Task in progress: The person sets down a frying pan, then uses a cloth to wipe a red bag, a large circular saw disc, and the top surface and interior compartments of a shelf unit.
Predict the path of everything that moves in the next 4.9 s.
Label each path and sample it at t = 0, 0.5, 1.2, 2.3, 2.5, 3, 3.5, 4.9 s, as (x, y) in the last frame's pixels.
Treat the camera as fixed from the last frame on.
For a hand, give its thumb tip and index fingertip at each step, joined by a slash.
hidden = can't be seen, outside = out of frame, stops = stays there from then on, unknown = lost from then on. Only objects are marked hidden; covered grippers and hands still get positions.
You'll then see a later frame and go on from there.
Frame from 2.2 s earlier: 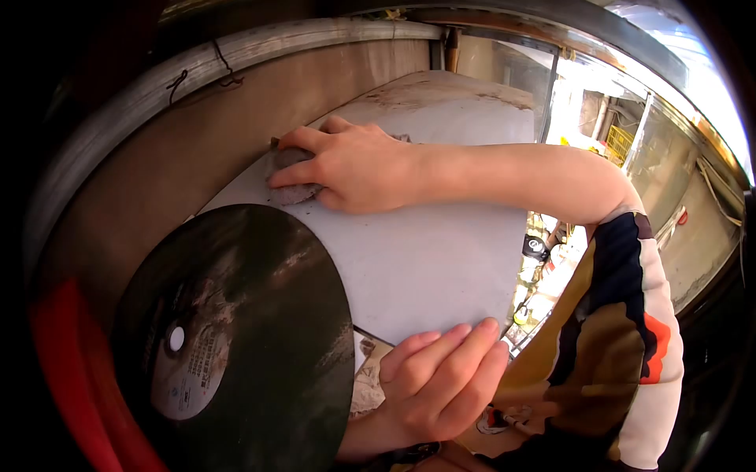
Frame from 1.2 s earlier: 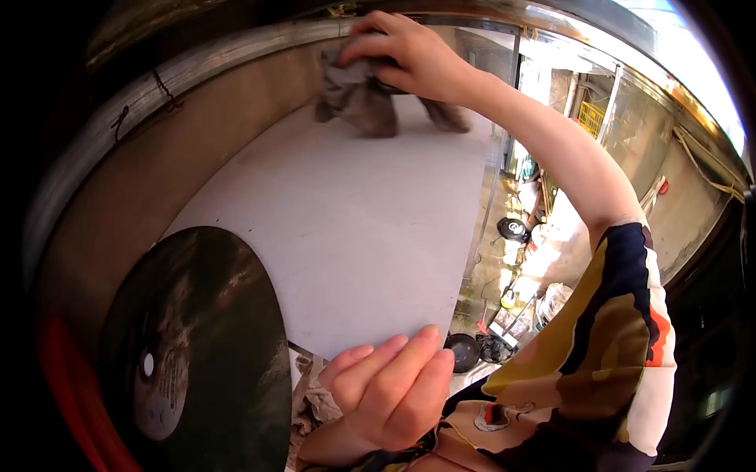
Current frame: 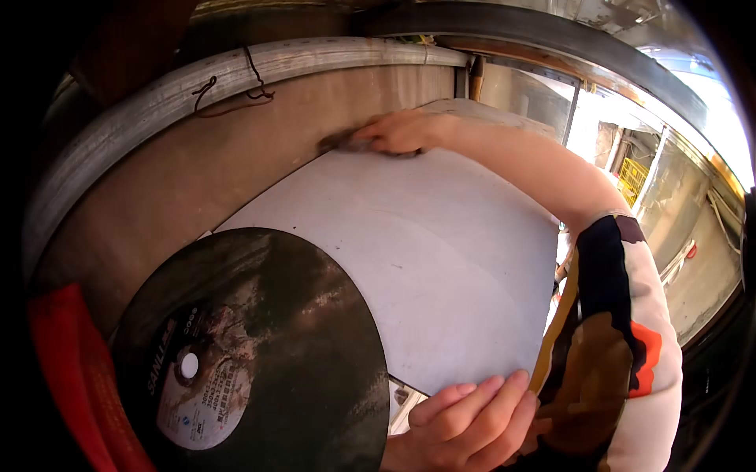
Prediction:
dirty grey cloth: (360, 142) (441, 125) (433, 129) (443, 133) (453, 130) (360, 158) (543, 153) hidden
left hand: (517, 405)/(528, 396) (533, 408)/(532, 393) (525, 404)/(531, 391) (513, 398)/(524, 392) (511, 398)/(524, 390) (530, 405)/(531, 394) (530, 400)/(529, 395) unknown
right hand: (373, 147)/(354, 138) (423, 113)/(411, 105) (407, 124)/(390, 117) (429, 131)/(423, 111) (445, 133)/(432, 120) (387, 173)/(362, 154) (533, 133)/(521, 121) unknown

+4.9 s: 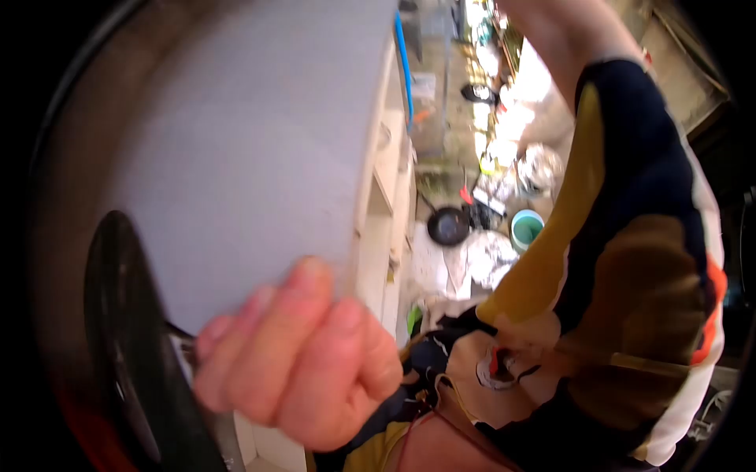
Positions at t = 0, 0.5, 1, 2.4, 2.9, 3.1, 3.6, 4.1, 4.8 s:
flat brown scrap: hidden hidden (349, 268) (349, 268) (349, 268) (352, 266) (357, 245) hidden hidden

